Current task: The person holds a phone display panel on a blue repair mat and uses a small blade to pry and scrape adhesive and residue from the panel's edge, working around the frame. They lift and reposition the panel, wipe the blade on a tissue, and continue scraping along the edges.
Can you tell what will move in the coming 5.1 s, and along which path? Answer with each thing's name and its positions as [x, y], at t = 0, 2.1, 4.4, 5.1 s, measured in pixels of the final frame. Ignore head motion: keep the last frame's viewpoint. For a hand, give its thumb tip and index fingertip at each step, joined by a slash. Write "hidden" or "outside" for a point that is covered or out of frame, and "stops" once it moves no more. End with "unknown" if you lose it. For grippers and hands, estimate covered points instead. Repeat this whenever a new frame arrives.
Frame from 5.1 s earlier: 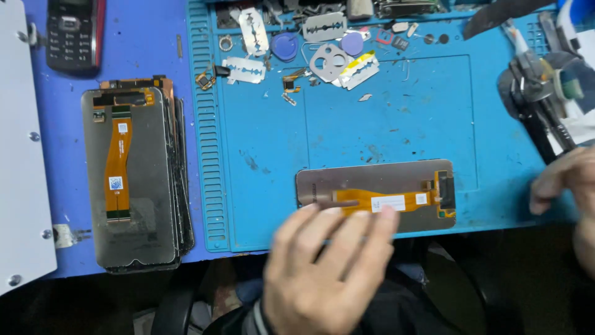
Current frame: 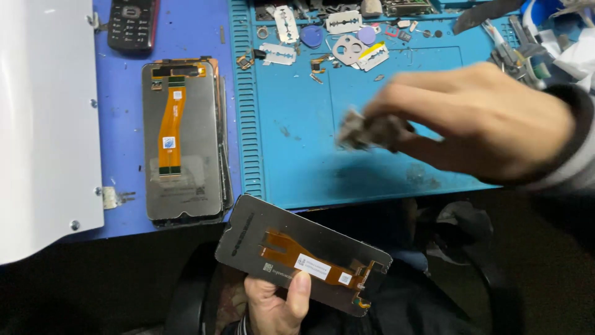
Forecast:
phone display panel with orange flex cable: [303, 256] [305, 246] [431, 205] [422, 199]
left hand: [300, 282]/[305, 280] [302, 272]/[310, 262] [444, 239]/[447, 246] [433, 203]/[451, 195]
right hand: [403, 145]/[372, 125] [547, 252]/[552, 235] [521, 196]/[509, 150] [476, 220]/[455, 209]

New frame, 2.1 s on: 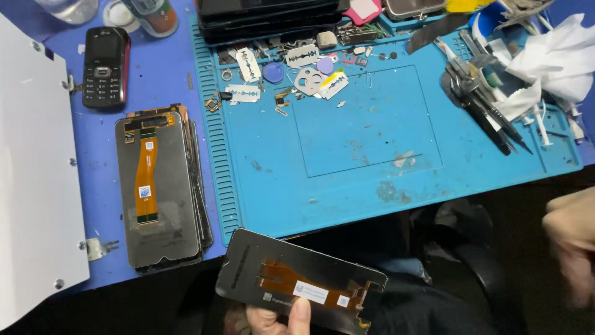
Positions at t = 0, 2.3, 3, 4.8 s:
phone display panel with orange flex cable: [301, 283] [413, 231] [405, 225] [386, 211]
left hand: [302, 309]/[307, 299] [429, 264]/[433, 270] [414, 231]/[428, 223] [421, 224]/[432, 205]
right hand: [534, 259]/[537, 241] [496, 212]/[478, 170] [459, 239]/[440, 228] outside

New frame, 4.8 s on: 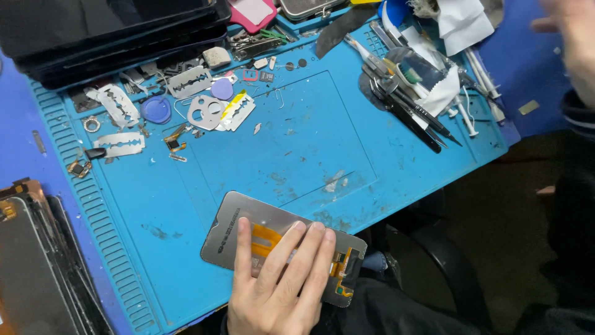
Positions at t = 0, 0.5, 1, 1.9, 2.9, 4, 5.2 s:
phone display panel with orange flex cable: [284, 249] [289, 247] [303, 250] [287, 258] [279, 256] stops
metal-handled precision knife: hidden hidden [432, 165] [351, 208] [331, 195] [324, 190] [308, 195]
left hand: [324, 255]/[332, 233] [325, 253]/[327, 235] [322, 251]/[324, 243] [288, 246]/[291, 232] [283, 253]/[285, 231] [279, 252]/[282, 232] [279, 256]/[282, 233]

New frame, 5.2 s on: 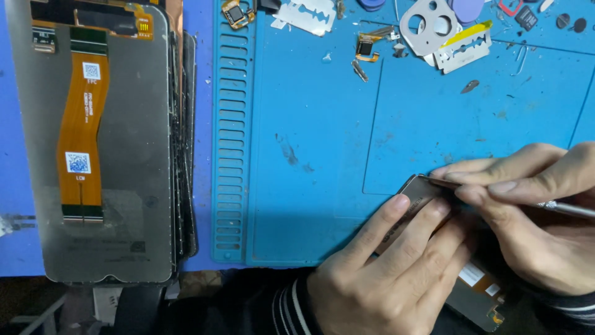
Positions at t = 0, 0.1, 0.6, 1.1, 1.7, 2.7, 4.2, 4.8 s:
phone display panel with orange flex cable: [441, 251] [443, 251] [449, 250] [446, 250] [453, 259] [453, 259] [445, 250] [447, 253]
metal-handled precision knife: [521, 199] [521, 202] [525, 202] [520, 202] [534, 228] [532, 220] [530, 204] [530, 211]
left hand: [456, 256]/[471, 229] [457, 253]/[470, 228] [460, 256]/[479, 228] [459, 254]/[474, 227] [465, 260]/[478, 234] [468, 260]/[481, 234] [482, 247]/[486, 235] [475, 234]/[486, 237]
right hand: [482, 195]/[502, 183] [478, 201]/[507, 183] [477, 191]/[491, 189] [476, 191]/[493, 185] [478, 208]/[502, 217] [480, 206]/[497, 208] [490, 198]/[497, 197] [482, 205]/[512, 196]

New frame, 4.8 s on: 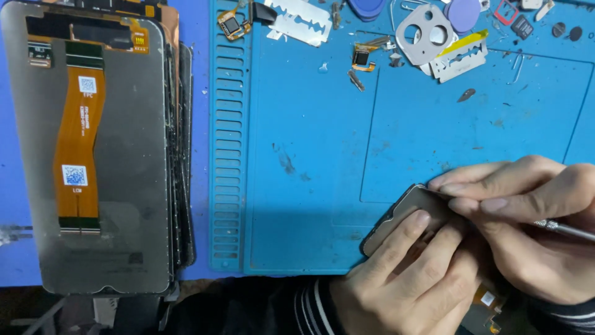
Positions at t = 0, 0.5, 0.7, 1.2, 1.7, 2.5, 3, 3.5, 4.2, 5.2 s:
phone display panel with orange flex cable: [441, 261] [436, 258] [436, 260] [442, 267] [447, 267] [445, 265] [446, 266] [487, 276] [446, 276] [431, 265]
metal-handled precision knife: [522, 218] [512, 230] [515, 222] [526, 223] [530, 227] [530, 219] [526, 225] [578, 178] [593, 210] [554, 212]
left hand: [468, 242]/[479, 245] [464, 245]/[474, 245] [464, 250]/[471, 250] [469, 263]/[478, 262] [475, 260]/[482, 261] [471, 263]/[481, 259] [473, 267]/[483, 260] [528, 310]/[544, 302] [466, 298]/[507, 274] [457, 266]/[482, 249]
right hand: [476, 211]/[504, 204] [470, 216]/[474, 214] [468, 213]/[483, 219] [468, 208]/[506, 210] [471, 213]/[481, 222] [472, 203]/[511, 208] [466, 209]/[498, 218] [538, 173]/[517, 191] [538, 195]/[561, 191] [512, 204]/[527, 201]

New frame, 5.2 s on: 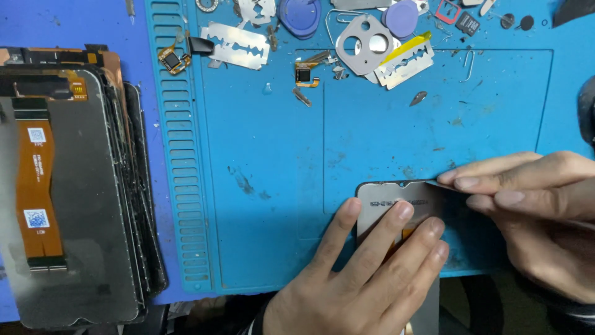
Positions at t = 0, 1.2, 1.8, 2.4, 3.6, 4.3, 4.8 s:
metal-handled precision knife: [521, 202] [534, 198] [531, 192] [529, 194] [538, 186] [536, 189] [536, 176]
left hand: [425, 264]/[445, 246] [421, 275]/[440, 246] [418, 277]/[435, 248] [417, 286]/[437, 247] stops
right hand: [482, 196]/[492, 193] [494, 181]/[477, 190] [491, 177]/[491, 196] [480, 177]/[477, 193] [496, 179]/[498, 189] [493, 182]/[498, 194] [485, 176]/[470, 176]

